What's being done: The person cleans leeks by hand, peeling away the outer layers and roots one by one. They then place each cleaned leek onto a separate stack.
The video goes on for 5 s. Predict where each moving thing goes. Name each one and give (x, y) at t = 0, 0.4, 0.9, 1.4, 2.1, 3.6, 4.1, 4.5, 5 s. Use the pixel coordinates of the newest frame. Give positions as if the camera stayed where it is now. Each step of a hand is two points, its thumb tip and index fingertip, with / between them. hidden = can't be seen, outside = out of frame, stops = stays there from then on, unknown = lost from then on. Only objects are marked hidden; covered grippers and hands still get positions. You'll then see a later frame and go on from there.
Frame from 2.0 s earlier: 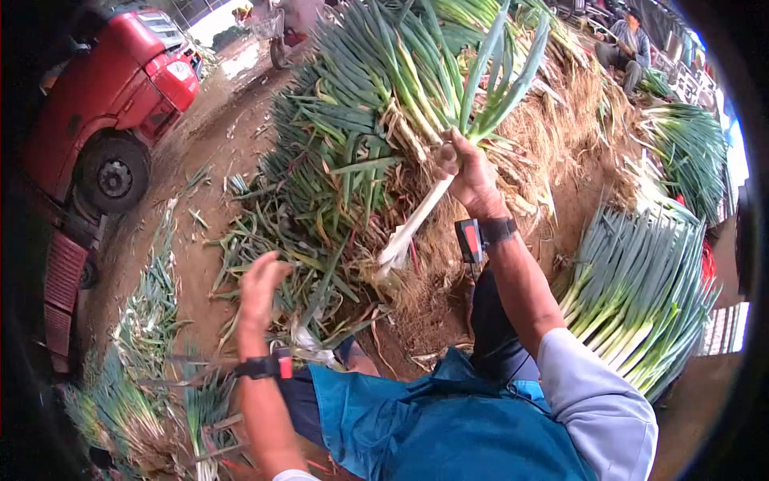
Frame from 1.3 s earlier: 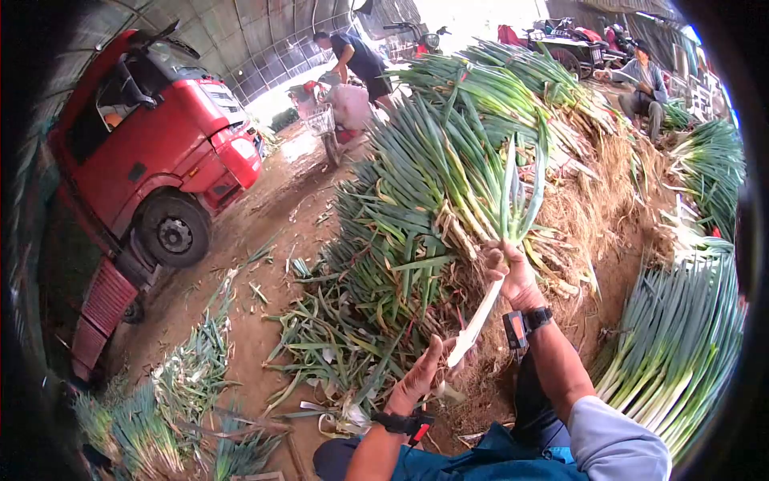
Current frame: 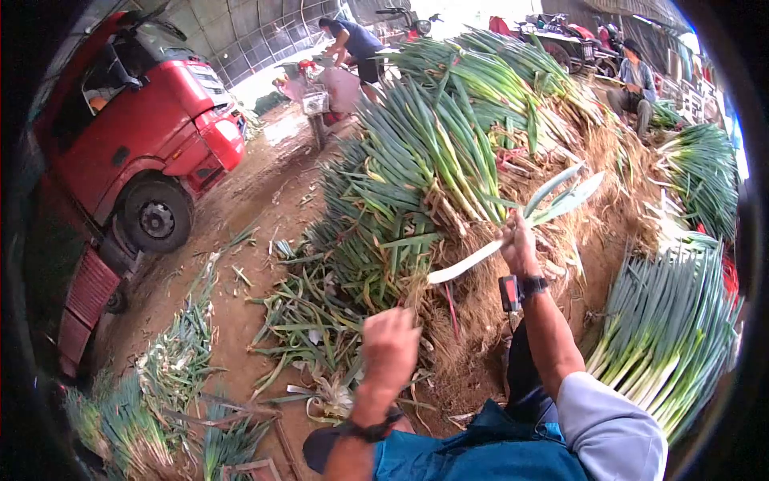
peeled leek with white stalk: (514, 233) (505, 240) (492, 236) (499, 224) (461, 251) (473, 260) (456, 278) (506, 239) (575, 202)
left hand: (420, 331)/(410, 310) (438, 328)/(433, 321) (385, 316)/(386, 320) (373, 335)/(365, 320) (447, 288)/(433, 279) (383, 331)/(378, 326) (463, 337)/(460, 337) (469, 337)/(460, 339) (452, 324)/(447, 326)
right hand: (518, 209)/(513, 215) (500, 221)/(493, 223) (503, 227)/(491, 218) (498, 217)/(499, 214) (455, 253)/(455, 245) (457, 266)/(455, 258) (450, 281)/(436, 265) (496, 222)/(495, 235) (561, 188)/(552, 201)

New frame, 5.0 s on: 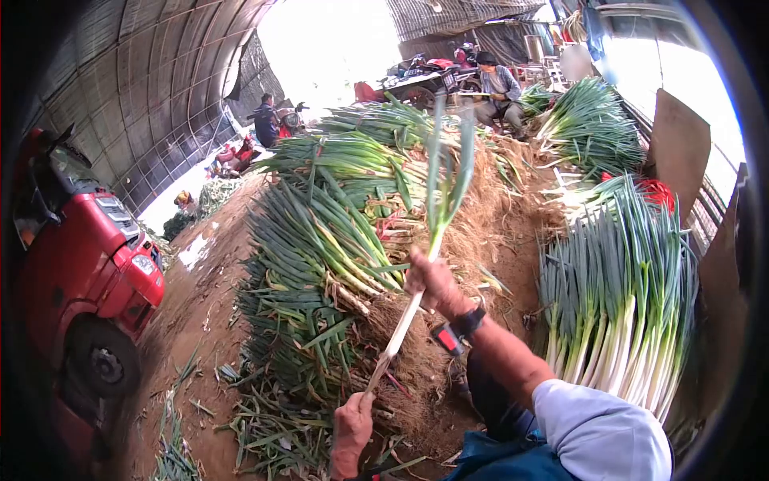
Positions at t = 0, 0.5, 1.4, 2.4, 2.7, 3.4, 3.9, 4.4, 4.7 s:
peeled leek with white stalk: (433, 253) (648, 232) (716, 296) (683, 356) (680, 372) (679, 365) (685, 258) hidden hidden
left hand: (369, 395)/(368, 397) (363, 413)/(348, 402) (374, 424)/(368, 419) (421, 417)/(404, 412) (392, 411)/(382, 405) (402, 420)/(387, 416) (391, 431)/(382, 425) (389, 454)/(380, 447) (389, 450)/(376, 440)
right hand: (413, 248)/(412, 262) (638, 223)/(637, 223) (714, 285)/(712, 289) (680, 355)/(680, 352) (675, 379)/(677, 371) (673, 374)/(675, 373) (682, 262)/(677, 268) (523, 200)/(521, 201) (413, 267)/(412, 270)

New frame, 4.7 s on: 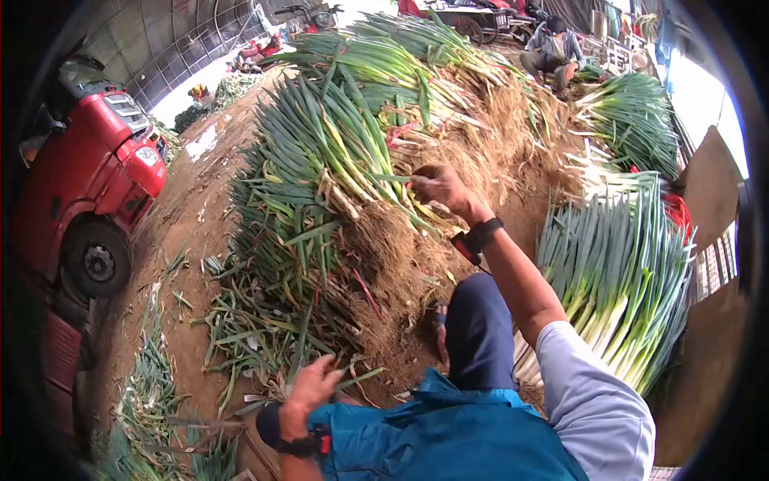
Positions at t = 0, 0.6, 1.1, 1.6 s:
left hand: (341, 373)/(331, 358) (375, 353)/(366, 341) (366, 366)/(360, 354) (328, 237)/(325, 239)
right hand: (412, 179)/(411, 182) (348, 220)/(361, 213) (346, 200)/(355, 196) (338, 209)/(349, 208)

